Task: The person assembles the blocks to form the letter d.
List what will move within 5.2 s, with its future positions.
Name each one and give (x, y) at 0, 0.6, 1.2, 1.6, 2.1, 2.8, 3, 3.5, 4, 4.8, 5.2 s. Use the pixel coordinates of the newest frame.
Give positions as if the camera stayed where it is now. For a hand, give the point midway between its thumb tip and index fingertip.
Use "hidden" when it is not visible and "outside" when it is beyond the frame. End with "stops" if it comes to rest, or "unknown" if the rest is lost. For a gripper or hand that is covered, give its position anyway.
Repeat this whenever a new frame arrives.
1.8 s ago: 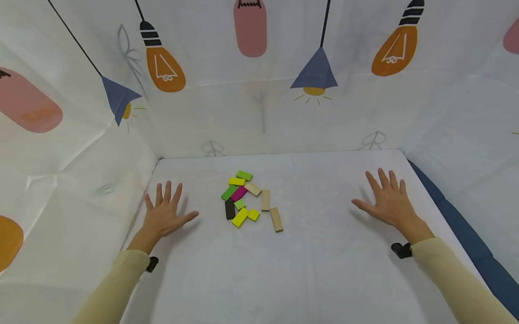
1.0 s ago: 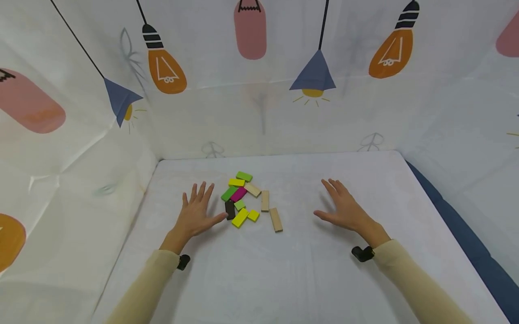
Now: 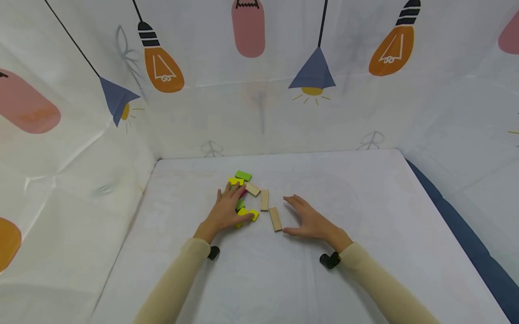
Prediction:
plain wooden block: (276, 219) (276, 219) (275, 220) (279, 221) (287, 223) (291, 229) stops
plain wooden block: (264, 200) (264, 200) (265, 200) (267, 201) (272, 198) (279, 199) (281, 200) (282, 201) (284, 201) (287, 204) (288, 204)
left hand: (249, 202) (259, 200) (266, 203) (268, 204) (273, 201) (281, 202) (283, 202) (284, 202) (283, 200) (288, 204) (288, 204)
right hand: (284, 216) (280, 221) (276, 222) (279, 223) (288, 225) (293, 233) stops

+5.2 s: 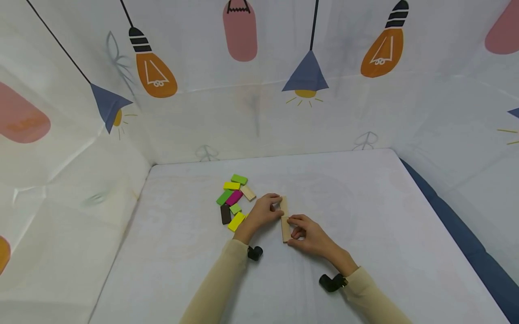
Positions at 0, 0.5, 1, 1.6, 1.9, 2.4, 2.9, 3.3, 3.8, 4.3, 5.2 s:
plain wooden block: (248, 193) (248, 193) (248, 193) (248, 193) (248, 192) (249, 193) (255, 195) (257, 196) (264, 191) (272, 188) (278, 188)
left hand: (284, 206) (284, 207) (267, 202) (246, 195) (242, 193) (249, 193) (255, 196) (257, 199) (265, 195) (272, 193) (277, 191)
right hand: (289, 234) (289, 233) (285, 219) stops

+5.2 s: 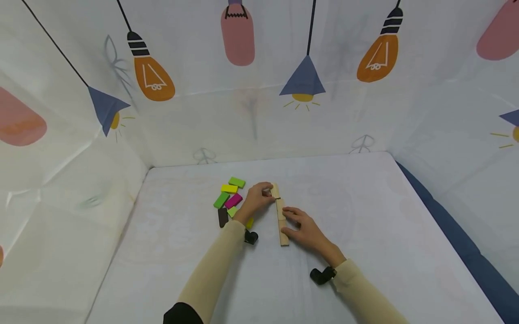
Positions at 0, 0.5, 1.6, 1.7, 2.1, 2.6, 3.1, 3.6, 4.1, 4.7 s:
left hand: (274, 193) (276, 192) (279, 194) (279, 194) (275, 195) (258, 184) (246, 180) (241, 180) (240, 181) (246, 179)

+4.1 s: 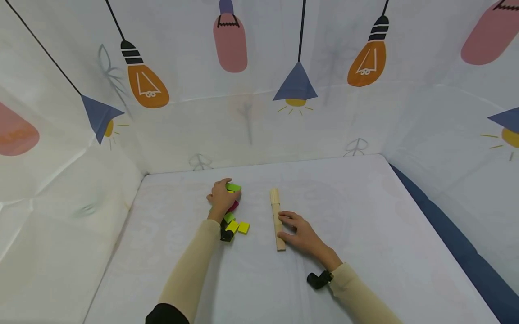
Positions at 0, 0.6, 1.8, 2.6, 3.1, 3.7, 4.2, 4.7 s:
lime green rectangular block: (234, 187) (239, 184) (259, 182) (270, 184) stops
left hand: (235, 186) (241, 184) (262, 183) (273, 184) stops

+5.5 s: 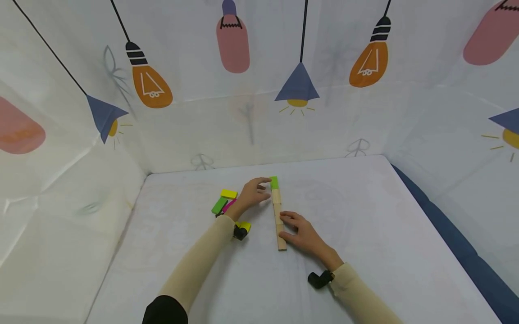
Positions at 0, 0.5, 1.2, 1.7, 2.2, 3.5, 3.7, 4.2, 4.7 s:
yellow rectangular block: hidden (231, 230) (231, 230) (232, 228) (233, 228) (236, 222) (241, 216) (247, 205) (254, 201)
left hand: (272, 189) (262, 204) (237, 227) (231, 233) (234, 233) (237, 225) (242, 218) (249, 207) (257, 203)

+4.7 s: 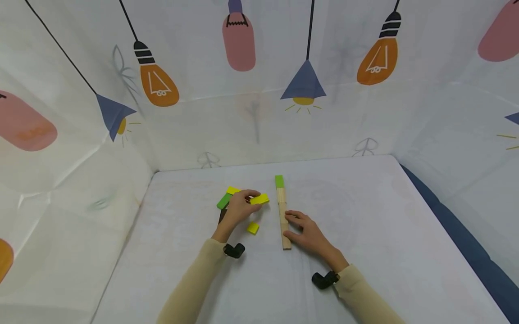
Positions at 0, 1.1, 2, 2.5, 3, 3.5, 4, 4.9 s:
yellow rectangular block: (259, 200) (267, 202) stops
left hand: (262, 201) (270, 205) (270, 205) (272, 202) (256, 193) (243, 191) (237, 192) (237, 191)

